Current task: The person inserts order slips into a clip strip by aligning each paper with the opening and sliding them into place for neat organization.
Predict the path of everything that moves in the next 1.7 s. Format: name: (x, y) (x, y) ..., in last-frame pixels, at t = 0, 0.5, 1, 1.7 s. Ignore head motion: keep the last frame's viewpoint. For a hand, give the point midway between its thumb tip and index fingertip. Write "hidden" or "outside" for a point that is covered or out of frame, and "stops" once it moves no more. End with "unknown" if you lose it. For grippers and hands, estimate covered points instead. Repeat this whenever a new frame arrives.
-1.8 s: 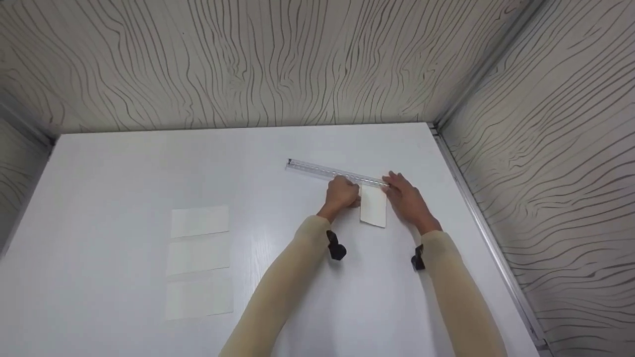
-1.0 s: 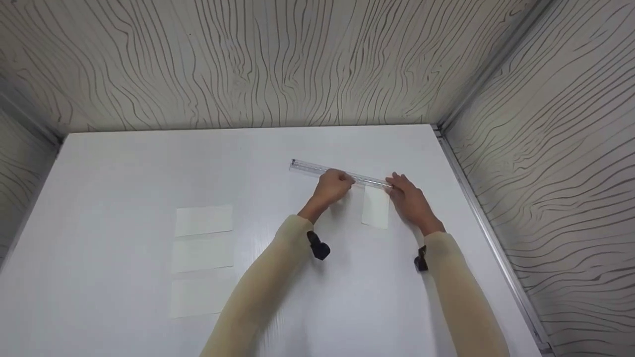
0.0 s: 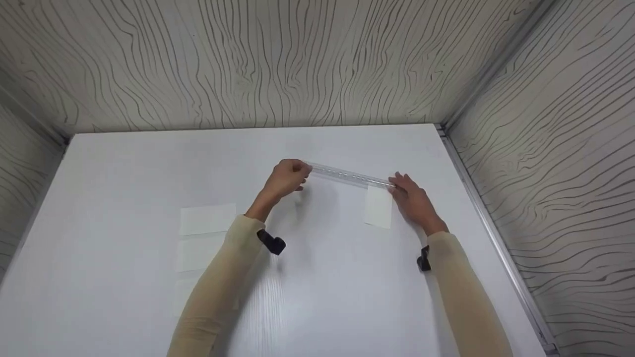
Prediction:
left hand: (319, 178) (298, 182) (278, 188) (247, 202)

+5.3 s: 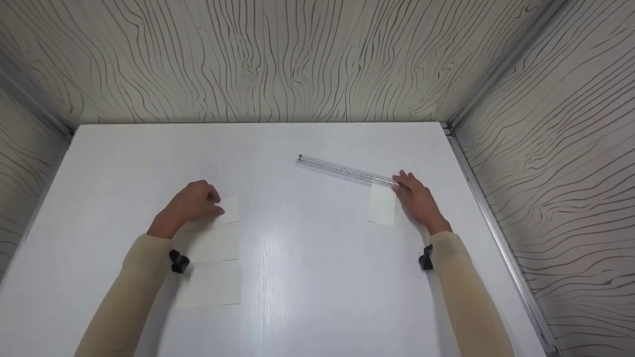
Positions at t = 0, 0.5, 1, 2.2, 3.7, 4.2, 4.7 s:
white paper order slip: (212, 211) (215, 211) (206, 208) (252, 193) (280, 180) stops
left hand: (229, 214) (230, 208) (233, 200) (255, 182) (277, 177) stops

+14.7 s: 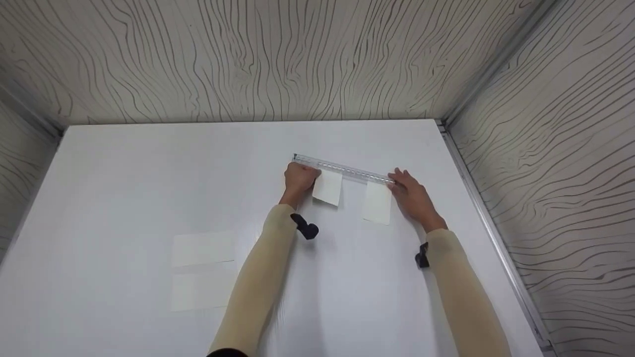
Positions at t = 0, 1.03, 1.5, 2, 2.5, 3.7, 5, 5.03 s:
white paper order slip: (327, 186) (333, 188) (337, 189) (339, 190) (341, 189) (350, 193) stops
left hand: (324, 183) (329, 185) (331, 184) (334, 187) (335, 187) (344, 189) stops

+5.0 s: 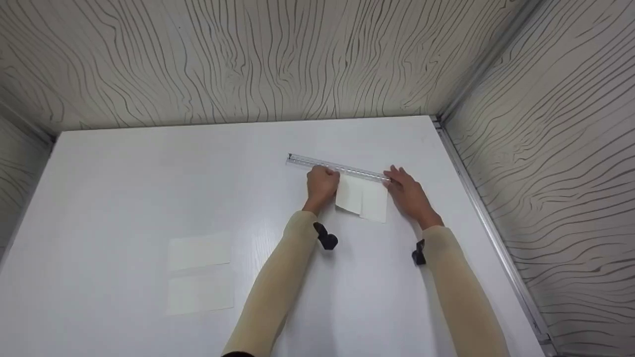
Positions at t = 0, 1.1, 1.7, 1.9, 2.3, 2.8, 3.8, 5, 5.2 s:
left hand: (344, 186) (335, 180) (323, 181) (318, 182) (308, 187) (299, 199) (264, 219) (223, 248) (221, 251)

